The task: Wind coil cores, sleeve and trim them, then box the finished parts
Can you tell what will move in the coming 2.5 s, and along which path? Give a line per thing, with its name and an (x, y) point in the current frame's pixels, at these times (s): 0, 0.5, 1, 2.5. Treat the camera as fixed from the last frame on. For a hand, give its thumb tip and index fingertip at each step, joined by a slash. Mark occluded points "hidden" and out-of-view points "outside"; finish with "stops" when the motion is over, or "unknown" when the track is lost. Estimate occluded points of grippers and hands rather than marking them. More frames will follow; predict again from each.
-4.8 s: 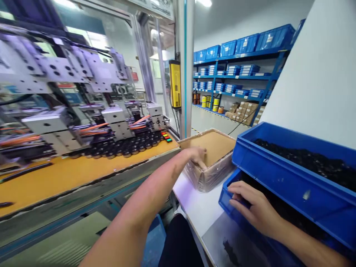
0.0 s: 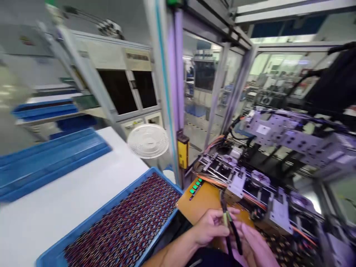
green-handled wire cutters: (228, 220) (246, 200) (247, 162) (271, 172)
left hand: (232, 238)/(239, 224) (225, 223)/(224, 213) (215, 214)/(217, 211) (215, 212)/(215, 213)
right hand: (238, 226)/(227, 224) (255, 201)/(240, 202) (239, 156)/(242, 160) (261, 164)/(267, 169)

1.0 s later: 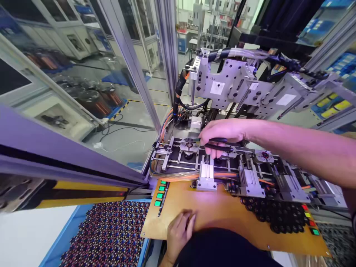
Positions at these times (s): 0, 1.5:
green-handled wire cutters: (210, 143) (239, 145)
right hand: (200, 147)/(204, 150) (230, 147)/(238, 150)

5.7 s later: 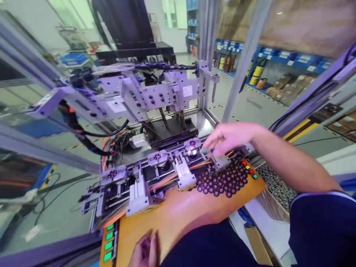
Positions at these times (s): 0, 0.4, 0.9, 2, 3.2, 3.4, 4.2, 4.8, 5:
green-handled wire cutters: (210, 151) (187, 211) stops
copper-wound coil core: (112, 174) (112, 174) (112, 174) (105, 174) (148, 230) stops
copper-wound coil core: (158, 156) (158, 156) (158, 156) (156, 155) (160, 224) stops
copper-wound coil core: (192, 143) (192, 143) (192, 143) (192, 143) (192, 143) (195, 142) (147, 201) (147, 243) (147, 243)
copper-wound coil core: hidden (219, 134) (219, 134) (219, 134) (221, 133) (221, 132) (221, 127) (155, 237) (155, 237)
left hand: (154, 234)/(149, 233) (181, 228)/(180, 223) (147, 244)/(152, 237) (110, 176)/(108, 175) (191, 149)/(190, 143) (195, 148)/(194, 143) (149, 215)/(154, 208) (152, 250)/(147, 240) (168, 237)/(159, 223)
right hand: (217, 159)/(204, 153) (183, 210)/(182, 221) (199, 210)/(202, 219) (150, 163)/(151, 159) (220, 136)/(221, 132) (219, 136)/(221, 133) (221, 136)/(222, 136) (173, 237)/(172, 234) (201, 203)/(199, 202)

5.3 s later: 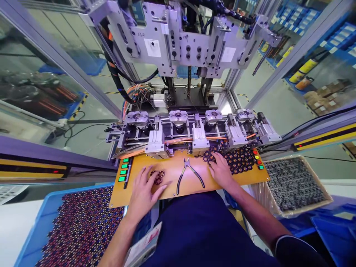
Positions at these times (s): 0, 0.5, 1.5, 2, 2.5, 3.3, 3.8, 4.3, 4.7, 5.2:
black unwound core: (211, 158) (184, 184) (141, 113) (142, 116) (141, 115) (138, 115) stops
black unwound core: hidden hidden hidden hidden hidden hidden (218, 164) (212, 174) (183, 180) (176, 106)
left hand: (164, 185)/(160, 173) (182, 189)/(185, 175) (141, 180)/(137, 173) (142, 179)/(139, 173) (143, 179)/(139, 174) (143, 178)/(140, 174) (141, 183)/(145, 176) (195, 187)/(198, 179) (187, 187)/(187, 174) (144, 177)/(139, 171)
right hand: (211, 165)/(208, 164) (185, 189)/(182, 188) (134, 116)/(134, 118) (135, 115)/(137, 117) (137, 114)/(138, 118) unknown

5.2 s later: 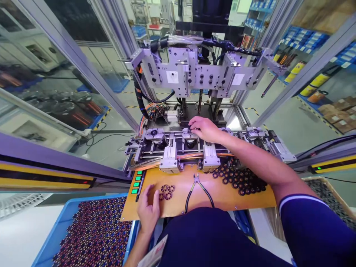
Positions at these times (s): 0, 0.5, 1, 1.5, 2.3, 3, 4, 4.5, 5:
black unwound core: hidden hidden hidden hidden (228, 181) (207, 198) (224, 131) stops
left hand: (157, 191)/(152, 184) (158, 190)/(155, 185) (158, 190)/(155, 185) (157, 190)/(155, 186) (181, 201)/(178, 197) (203, 204)/(204, 192) (157, 191)/(150, 188) (153, 192)/(146, 186) (153, 200)/(156, 198)
right hand: (192, 131)/(190, 133) (192, 131)/(190, 134) (192, 132)/(191, 135) (198, 135)/(191, 136) (227, 183)/(223, 184) (212, 199)/(209, 199) (230, 132)/(222, 132) (233, 138)/(223, 134) (244, 194)/(241, 192)

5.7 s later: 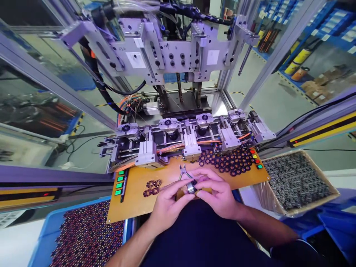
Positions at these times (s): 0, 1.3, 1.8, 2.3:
black unwound core: (191, 188) (237, 112) stops
right hand: (195, 192)/(192, 191) (239, 112)/(234, 115) (244, 118)/(233, 116) (270, 155)/(267, 152)

